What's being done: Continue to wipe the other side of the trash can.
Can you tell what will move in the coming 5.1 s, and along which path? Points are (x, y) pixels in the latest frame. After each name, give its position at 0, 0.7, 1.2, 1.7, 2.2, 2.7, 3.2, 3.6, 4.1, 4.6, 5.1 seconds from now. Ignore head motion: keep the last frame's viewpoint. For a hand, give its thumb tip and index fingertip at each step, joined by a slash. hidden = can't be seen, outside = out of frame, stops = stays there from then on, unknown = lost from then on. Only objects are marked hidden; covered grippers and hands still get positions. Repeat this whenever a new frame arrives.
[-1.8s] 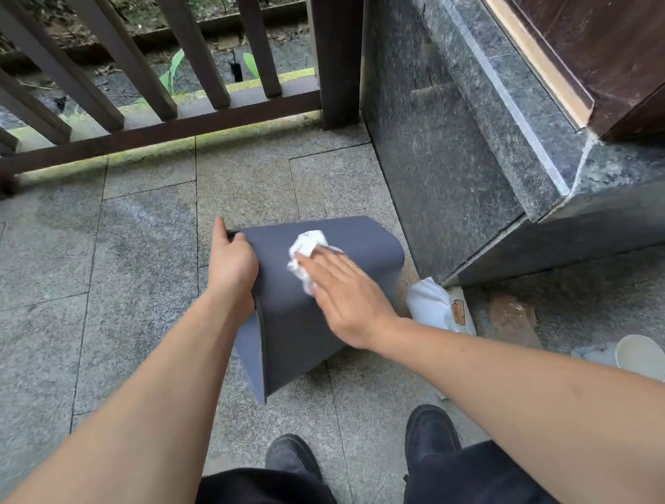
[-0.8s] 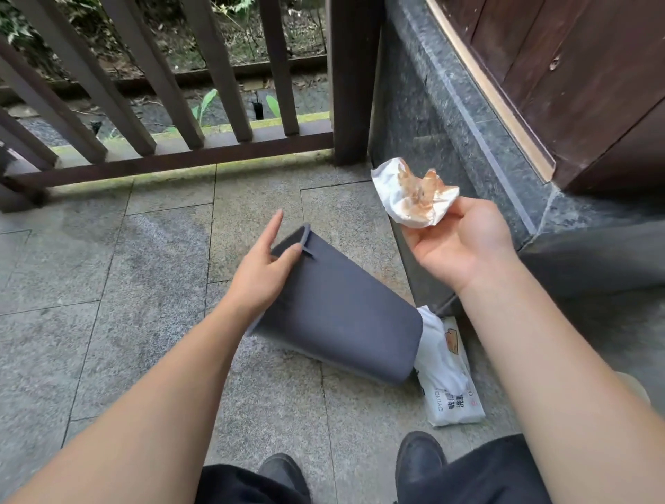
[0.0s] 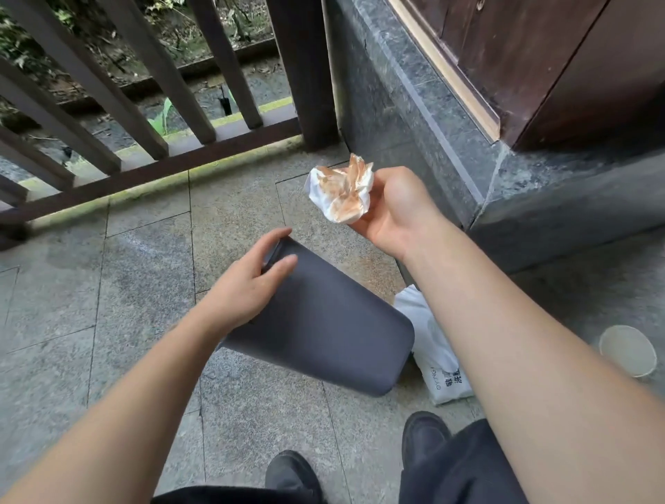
gray plastic trash can: (317, 317) (300, 329) (295, 325) (276, 290) (278, 303) (300, 338) (308, 322) (317, 318) (309, 327) (310, 331) (338, 325)
crumpled stained white tissue: (342, 190) (288, 263) (317, 284) (339, 254) (343, 266) (374, 293) (358, 281) (356, 252) (308, 248) (288, 271) (359, 239)
left hand: (294, 257)/(292, 224) (248, 241)/(245, 232) (215, 257)/(210, 250) (265, 262)/(244, 216) (247, 263)/(232, 221) (261, 281)/(246, 259) (278, 258)/(276, 221) (310, 268)/(316, 226) (284, 262)/(298, 224) (258, 270)/(260, 238) (320, 279)/(347, 238)
right hand: (361, 194)/(338, 182) (298, 293)/(270, 284) (342, 285)/(336, 291) (360, 255)/(344, 248) (362, 264)/(339, 260) (376, 280)/(372, 279) (369, 275)/(351, 273) (359, 255)/(346, 247) (316, 282)/(288, 248) (287, 295)/(272, 272) (347, 244)/(338, 250)

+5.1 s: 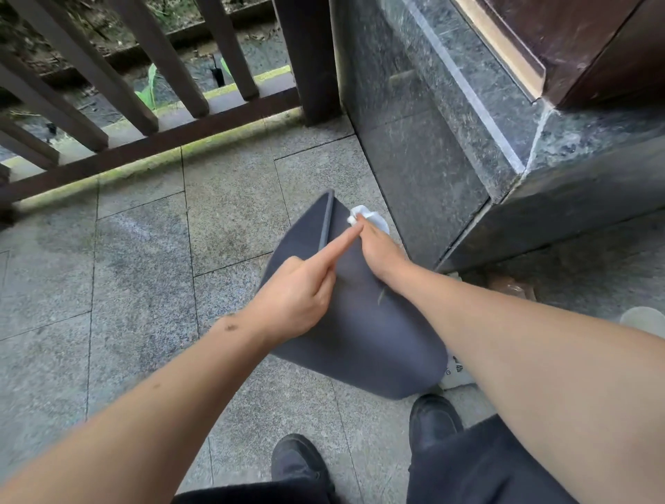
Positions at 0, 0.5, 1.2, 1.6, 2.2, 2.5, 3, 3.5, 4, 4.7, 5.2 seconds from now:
gray plastic trash can: (348, 312) (327, 326) (272, 332) (306, 306) (303, 312) (308, 313) (301, 307) (302, 303) (296, 315) (295, 312) (292, 318)
crumpled stained white tissue: (368, 218) (304, 247) (421, 252) (399, 271) (381, 288) (359, 278) (371, 281) (377, 271) (315, 265) (360, 267) (326, 258)
left hand: (328, 262)/(358, 216) (277, 260)/(287, 221) (210, 269)/(228, 223) (253, 255)/(270, 213) (268, 261)/(287, 222) (269, 265)/(291, 229) (273, 264)/(287, 220) (279, 265)/(278, 215) (271, 269)/(275, 222) (261, 276)/(271, 235) (266, 276)/(277, 233)
right hand: (354, 223)/(345, 231) (294, 262)/(286, 260) (424, 245)/(435, 264) unknown

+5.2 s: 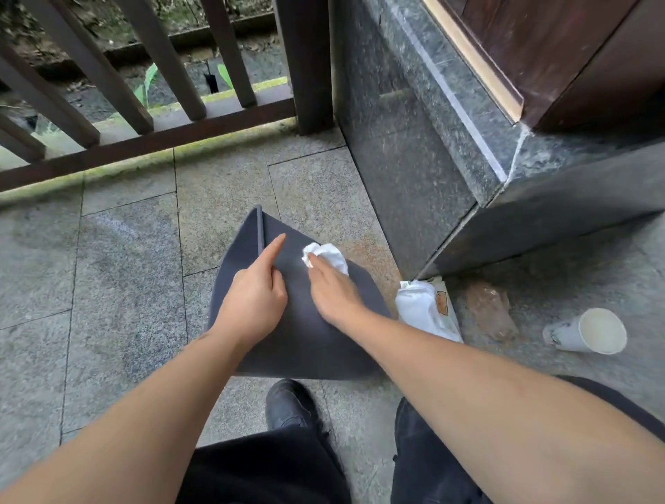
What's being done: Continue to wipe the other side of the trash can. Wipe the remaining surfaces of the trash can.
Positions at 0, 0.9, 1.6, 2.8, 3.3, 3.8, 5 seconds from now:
gray plastic trash can: (296, 310) (297, 328) (311, 343) (289, 289) (295, 290) (285, 281) (286, 281)
crumpled stained white tissue: (325, 257) (357, 267) (272, 251) (374, 173) (345, 221) (331, 235) (313, 243)
left hand: (273, 270)/(284, 231) (268, 244)/(245, 213) (255, 245)/(243, 235) (269, 257)/(228, 197) (275, 232)/(271, 180) (284, 258)/(281, 196) (268, 255)/(275, 195)
right hand: (312, 266)/(306, 253) (347, 275)/(346, 264) (266, 257)/(255, 260) (389, 175)/(365, 163) (358, 215)/(346, 199) (333, 244)/(320, 231) (318, 275)/(289, 243)

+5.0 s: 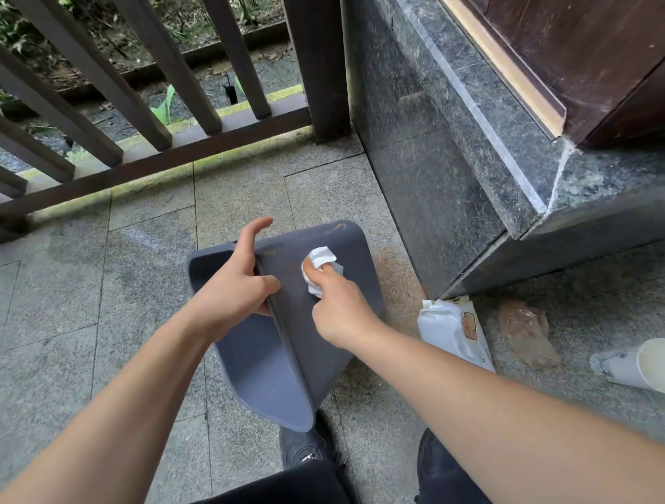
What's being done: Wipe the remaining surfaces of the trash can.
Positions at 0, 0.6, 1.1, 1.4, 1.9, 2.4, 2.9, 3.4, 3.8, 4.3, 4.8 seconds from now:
gray plastic trash can: (291, 312) (291, 310) (281, 311) (288, 312) (307, 305) (306, 303) (295, 308) (302, 299) (317, 288) (306, 302) (311, 305)
crumpled stained white tissue: (321, 268) (313, 263) (354, 274) (362, 261) (405, 250) (329, 241) (299, 253) (353, 230) (406, 256) (314, 237) (407, 232)
left hand: (273, 283)/(279, 220) (263, 281)/(278, 222) (236, 301)/(240, 240) (231, 303)/(228, 241) (262, 311)/(281, 236) (284, 302)/(286, 215) (281, 287)/(257, 202) (278, 283)/(265, 203) (284, 282)/(295, 206) (279, 287)/(292, 221) (297, 282)/(297, 258)
right hand: (327, 304)/(296, 269) (322, 306)/(288, 265) (348, 293)/(336, 275) (363, 266)/(358, 258) (403, 272)/(393, 250) (319, 299)/(307, 230) (332, 314)/(281, 265) (365, 271)/(339, 219) (392, 280)/(394, 250) (323, 309)/(305, 238) (395, 267)/(395, 227)

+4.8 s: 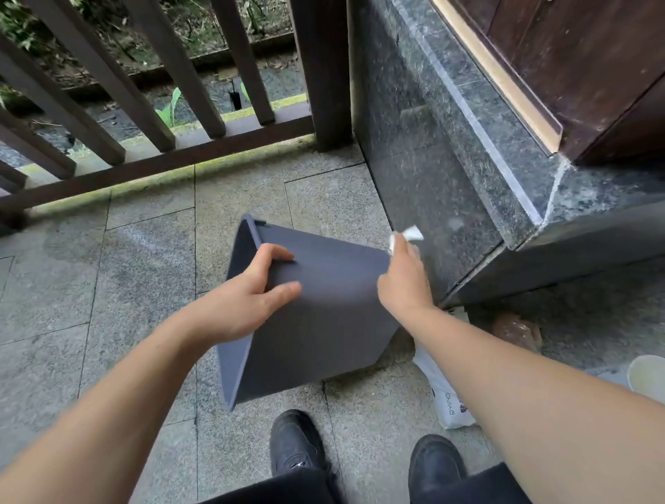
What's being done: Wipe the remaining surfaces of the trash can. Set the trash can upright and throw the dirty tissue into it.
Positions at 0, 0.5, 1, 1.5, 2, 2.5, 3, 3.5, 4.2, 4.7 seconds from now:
gray plastic trash can: (309, 309) (295, 294) (299, 286) (292, 271) (294, 268) (271, 360) (274, 341) (278, 333) (318, 210) (317, 200)
crumpled stained white tissue: (405, 240) (398, 187) (400, 179) (389, 183) (389, 189) (379, 194) (375, 196) (374, 202) (391, 201) (378, 211)
left hand: (296, 285)/(297, 261) (269, 267)/(271, 220) (274, 306)/(310, 232) (347, 271)/(346, 228) (282, 290)/(305, 213) (292, 298)/(271, 251) (346, 416)/(337, 297) (226, 413)/(293, 383) (305, 258)/(348, 229) (316, 239)/(288, 206)
right hand: (393, 275)/(394, 236) (400, 226)/(382, 198) (407, 203)/(401, 198) (394, 201)/(383, 198) (400, 205)/(401, 205) (389, 207)/(385, 206) (385, 207)/(373, 212) (384, 208)/(370, 211) (399, 199)/(386, 204) (385, 214)/(368, 214)

